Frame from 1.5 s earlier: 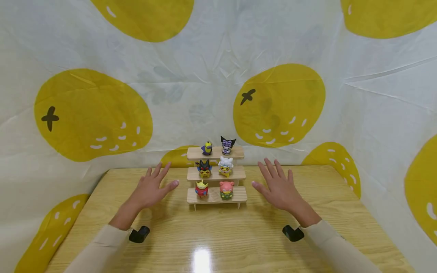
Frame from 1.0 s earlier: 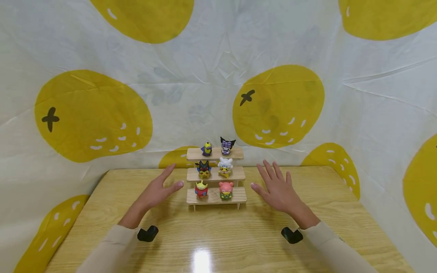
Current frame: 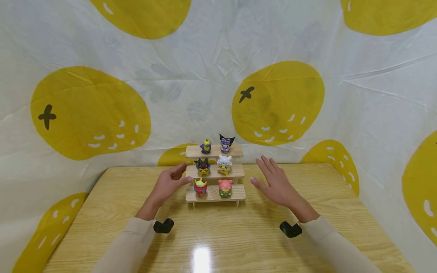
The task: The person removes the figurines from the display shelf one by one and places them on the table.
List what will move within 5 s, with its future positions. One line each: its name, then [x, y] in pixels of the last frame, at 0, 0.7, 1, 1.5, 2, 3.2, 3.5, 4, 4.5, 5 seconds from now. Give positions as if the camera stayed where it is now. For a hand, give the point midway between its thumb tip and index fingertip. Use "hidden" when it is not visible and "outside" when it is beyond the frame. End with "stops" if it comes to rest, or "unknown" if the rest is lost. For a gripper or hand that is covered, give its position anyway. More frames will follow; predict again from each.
purple figurine with black pointed ears: [226, 143] [226, 143] [226, 143] [226, 143] [226, 143] [225, 143] [226, 143] [228, 144] [233, 145] [237, 146]
right hand: [259, 169] [256, 161] [253, 156] [246, 149] [238, 143] [228, 141] [228, 141] [231, 141] [235, 142] [241, 144]

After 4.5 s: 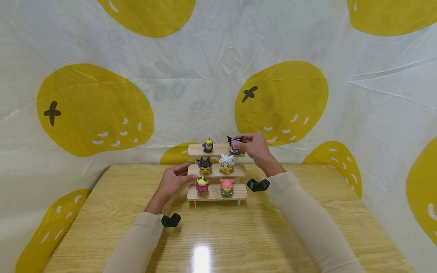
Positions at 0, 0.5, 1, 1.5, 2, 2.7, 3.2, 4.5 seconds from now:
purple figurine with black pointed ears: [235, 145] [239, 146] [246, 148] [252, 149] [258, 149] [263, 149] [267, 151] [277, 156]
right hand: [238, 141] [243, 143] [249, 145] [256, 146] [262, 146] [267, 146] [271, 148] [280, 152]

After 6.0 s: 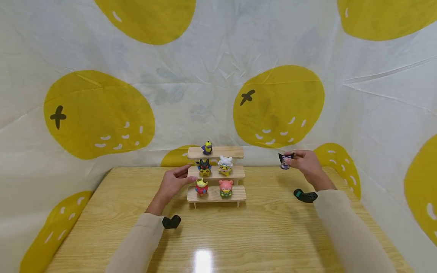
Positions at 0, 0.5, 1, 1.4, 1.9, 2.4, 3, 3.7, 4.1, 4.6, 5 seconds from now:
purple figurine with black pointed ears: [285, 161] [289, 162] [292, 163] [293, 165] [293, 167] [292, 168] [292, 170] [289, 172] [288, 172] stops
right hand: [289, 157] [293, 159] [296, 160] [297, 161] [296, 163] [295, 165] [295, 166] [293, 168] stops

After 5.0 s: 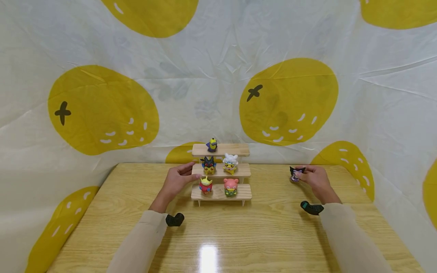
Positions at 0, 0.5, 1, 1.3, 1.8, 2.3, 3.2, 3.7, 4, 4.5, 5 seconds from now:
right hand: [300, 171] [300, 171] [299, 171] [300, 171] [299, 171] [299, 171] [300, 173] [301, 173] [306, 171] [308, 167] [311, 164]

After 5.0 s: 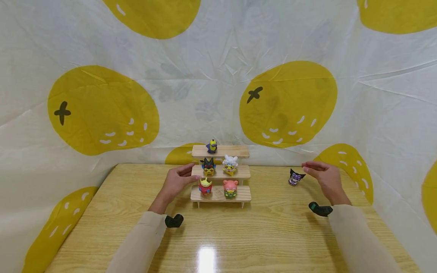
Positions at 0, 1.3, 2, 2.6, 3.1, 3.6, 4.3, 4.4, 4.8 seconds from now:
right hand: [310, 166] [295, 161] [292, 160] [289, 160] [286, 157] [279, 155] [265, 151] [263, 151] [257, 150]

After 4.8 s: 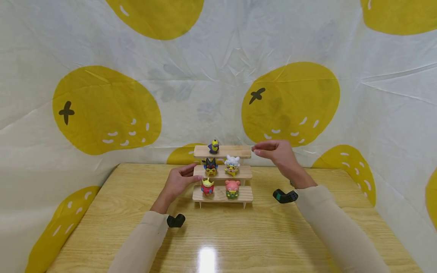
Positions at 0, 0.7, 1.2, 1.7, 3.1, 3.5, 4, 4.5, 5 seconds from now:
small yellow and blue figurine: [214, 146] [214, 146] [214, 146] [214, 146] [214, 148] [215, 146] [221, 143] [228, 144] [236, 145]
right hand: [259, 150] [247, 148] [238, 146] [228, 144] [215, 146] [216, 144] [223, 140] [230, 141] [238, 141]

